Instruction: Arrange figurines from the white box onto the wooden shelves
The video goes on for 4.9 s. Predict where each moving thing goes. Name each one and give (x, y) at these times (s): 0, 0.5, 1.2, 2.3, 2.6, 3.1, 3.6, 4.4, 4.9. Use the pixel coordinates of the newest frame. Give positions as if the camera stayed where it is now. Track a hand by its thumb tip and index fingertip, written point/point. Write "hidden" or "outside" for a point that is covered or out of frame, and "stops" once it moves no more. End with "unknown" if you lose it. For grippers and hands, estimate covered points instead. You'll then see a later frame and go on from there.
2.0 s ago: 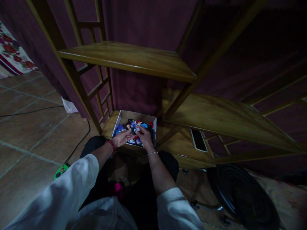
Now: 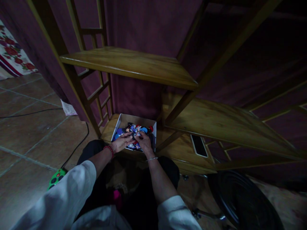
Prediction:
small white-haired figurine with black base: (136, 135) (136, 135) (136, 135) (137, 136) (137, 134) (137, 134) (136, 128) (131, 120) (128, 119)
left hand: (132, 138)/(132, 133) (132, 137)/(132, 134) (132, 137)/(132, 135) (133, 137)/(133, 135) (133, 136)/(133, 134) (132, 136)/(135, 131) (129, 134)/(132, 124) (122, 132)/(128, 114) (121, 131)/(125, 113)
right hand: (136, 136)/(136, 133) (136, 137)/(135, 134) (135, 137)/(135, 133) (137, 137)/(136, 134) (137, 136)/(137, 133) (138, 136)/(135, 131) (137, 131)/(133, 123) (131, 124)/(127, 118) (127, 122)/(123, 117)

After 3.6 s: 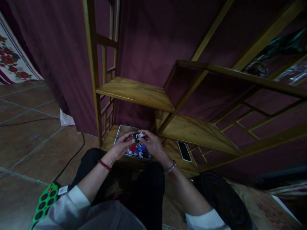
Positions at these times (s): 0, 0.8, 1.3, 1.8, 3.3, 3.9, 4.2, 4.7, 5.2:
small white-haired figurine with black base: (139, 136) (139, 130) (138, 130) (139, 130) (142, 132) (145, 128) (147, 127) (158, 126) (162, 135)
left hand: (135, 141)/(136, 134) (135, 138)/(136, 127) (135, 137)/(135, 126) (135, 136)/(135, 125) (137, 136)/(140, 129) (140, 132)/(144, 125) (142, 133)/(145, 124) (154, 135)/(155, 123) (160, 142)/(160, 131)
right hand: (140, 138)/(137, 133) (139, 133)/(137, 129) (138, 132)/(135, 128) (138, 131)/(136, 127) (141, 134)/(137, 131) (145, 130)/(142, 125) (147, 130)/(145, 125) (158, 130)/(154, 122) (164, 138)/(159, 128)

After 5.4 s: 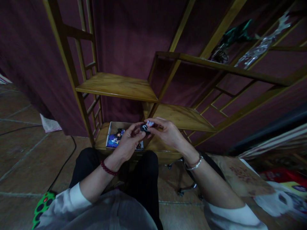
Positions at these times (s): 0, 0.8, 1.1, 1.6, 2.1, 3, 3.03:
small white-haired figurine with black base: (147, 126) (143, 128) (142, 128) (145, 125) (149, 126) (165, 123) (165, 123)
left hand: (146, 133)/(144, 124) (143, 135)/(139, 126) (143, 135)/(138, 126) (144, 133)/(141, 122) (150, 133)/(148, 123) (166, 129)/(163, 121) (166, 129)/(163, 121)
right hand: (148, 128)/(144, 121) (144, 129)/(141, 124) (143, 129)/(140, 123) (146, 128)/(144, 119) (151, 128)/(148, 121) (166, 126)/(163, 121) (166, 126)/(163, 122)

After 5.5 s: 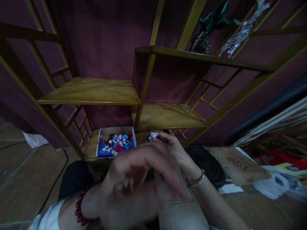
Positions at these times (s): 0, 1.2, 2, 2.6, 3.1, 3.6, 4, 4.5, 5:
small white-haired figurine with black base: (153, 136) (162, 125) (159, 118) (156, 114) stops
left hand: (153, 163)/(153, 166) (161, 128)/(159, 128) (159, 120)/(157, 119) (156, 120)/(154, 115) stops
right hand: (154, 141)/(152, 136) (162, 127)/(159, 124) (160, 120)/(158, 116) (156, 116)/(155, 113) (157, 114)/(155, 112) (155, 114)/(154, 111) stops

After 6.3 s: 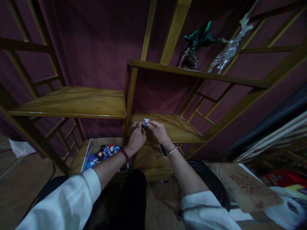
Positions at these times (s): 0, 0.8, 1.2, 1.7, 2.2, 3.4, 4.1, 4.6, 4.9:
small white-haired figurine with black base: (145, 123) (143, 121) (140, 117) (137, 115) stops
left hand: (142, 129)/(146, 123) (143, 130)/(144, 122) (143, 128)/(141, 118) (143, 127)/(140, 117) (144, 128)/(140, 117) (147, 126)/(144, 116) (148, 125)/(145, 118) (148, 126)/(143, 119) (148, 126)/(142, 119)
right hand: (146, 124)/(145, 122) (144, 121)/(142, 119) (142, 118)/(140, 117) (138, 116)/(137, 115) stops

